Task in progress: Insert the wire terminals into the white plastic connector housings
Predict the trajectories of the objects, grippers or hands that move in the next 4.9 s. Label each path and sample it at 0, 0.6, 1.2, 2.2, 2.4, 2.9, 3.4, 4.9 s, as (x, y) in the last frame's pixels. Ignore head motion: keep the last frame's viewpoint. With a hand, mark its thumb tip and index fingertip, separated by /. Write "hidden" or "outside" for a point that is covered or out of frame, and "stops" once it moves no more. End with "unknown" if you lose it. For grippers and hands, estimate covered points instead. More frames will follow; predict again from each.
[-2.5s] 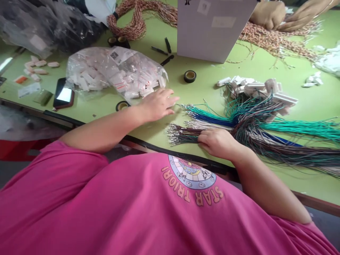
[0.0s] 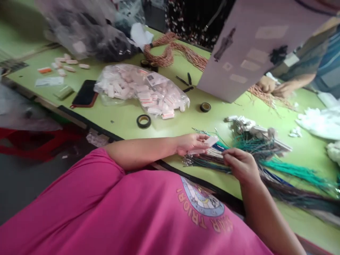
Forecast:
white plastic connector housing: (211, 142) (209, 150) (209, 150) (210, 148) (211, 151) (210, 150) (209, 152) (211, 147)
white plastic connector housing: (197, 151) (194, 158) (195, 158) hidden hidden hidden hidden hidden
brown wire with metal terminal: (223, 154) (218, 158) (216, 158) (226, 159) (220, 158) (217, 157) (212, 159) hidden
left hand: (213, 148)/(214, 144) (212, 155)/(214, 144) (213, 156)/(211, 146) (214, 157)/(214, 145) (215, 159)/(216, 147) (214, 159)/(216, 144) (216, 160)/(214, 148) (213, 154)/(215, 142)
right hand: (222, 156)/(221, 157) (221, 158)/(216, 158) (222, 161)/(217, 162) (227, 162)/(223, 159) (224, 161)/(219, 158) (221, 159)/(215, 160) (215, 163)/(213, 167) (225, 154)/(223, 150)

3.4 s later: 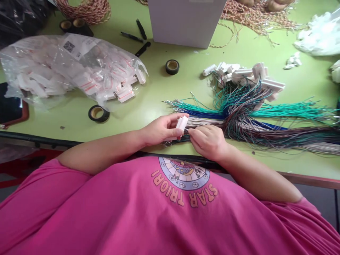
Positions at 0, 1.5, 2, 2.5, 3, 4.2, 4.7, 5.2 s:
white plastic connector housing: (182, 125) (183, 118) (185, 118) (187, 121) (185, 122) stops
white wire with metal terminal: hidden (200, 114) (195, 120) (193, 121) hidden hidden hidden hidden
left hand: (187, 133)/(189, 116) (186, 125)/(189, 109) (189, 126)/(191, 111) (191, 130)/(193, 114) (188, 131)/(190, 116) (188, 125)/(190, 114) (189, 125)/(189, 114) (190, 127)/(192, 117)
right hand: (192, 134)/(192, 139) (202, 119)/(199, 116) (198, 122)/(195, 126) (194, 126)/(193, 128) (201, 115)/(199, 117) (199, 120)/(193, 121) (198, 123)/(198, 128) (191, 124)/(191, 127)

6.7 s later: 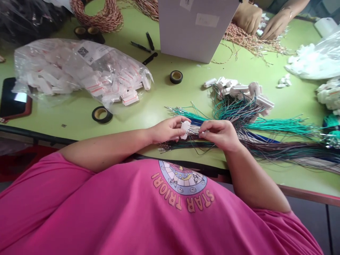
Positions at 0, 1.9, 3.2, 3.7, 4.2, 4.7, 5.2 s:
left hand: (189, 132)/(190, 124) (177, 133)/(183, 116) (177, 129)/(183, 116) (179, 130)/(183, 118) (180, 137)/(183, 124) (178, 134)/(181, 121) (175, 131)/(181, 118)

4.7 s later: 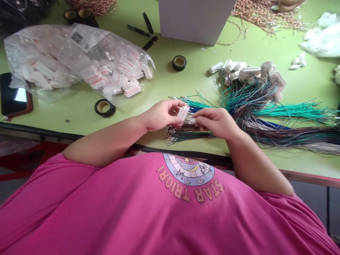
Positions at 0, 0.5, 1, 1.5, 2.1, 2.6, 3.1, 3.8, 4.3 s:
white plastic connector housing: (182, 115) (181, 112) (182, 116) (185, 117) (185, 121) (183, 123) (189, 117) stops
left hand: (185, 124)/(188, 110) (183, 121)/(188, 108) (185, 123)/(189, 111) (187, 124)/(191, 110) (188, 129)/(190, 117) (184, 130)/(189, 119) (192, 120)/(194, 108) (195, 120)/(193, 112) (194, 120)/(191, 111)
right hand: (196, 119)/(192, 121) (200, 125)/(199, 127) (203, 120)/(198, 114) (198, 123)/(195, 126) (198, 120)/(197, 125) (208, 118)/(206, 120) (199, 119)/(196, 121) (197, 120)/(197, 125) (198, 120)/(198, 126)

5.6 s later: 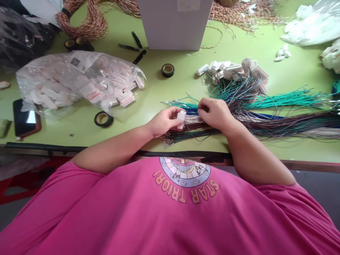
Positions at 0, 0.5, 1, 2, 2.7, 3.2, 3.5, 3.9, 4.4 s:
right hand: (200, 110)/(197, 111) (193, 115)/(189, 117) (193, 118)/(194, 122) (190, 119)/(192, 124) (190, 118)/(189, 122) (200, 105)/(197, 109) (199, 107)/(198, 110) (201, 106)/(200, 108) (210, 106)/(209, 109)

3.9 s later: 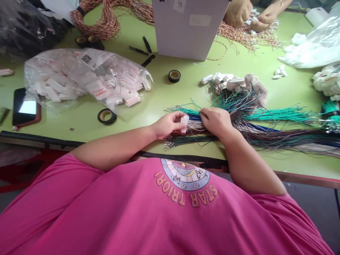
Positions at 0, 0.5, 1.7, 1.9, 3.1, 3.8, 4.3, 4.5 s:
right hand: (204, 113)/(202, 114) (213, 113)/(211, 116) (197, 125)/(195, 128) (197, 125)/(197, 131) (193, 124)/(192, 126) (193, 125)/(191, 130) (195, 125)/(193, 130) (195, 125)/(194, 130)

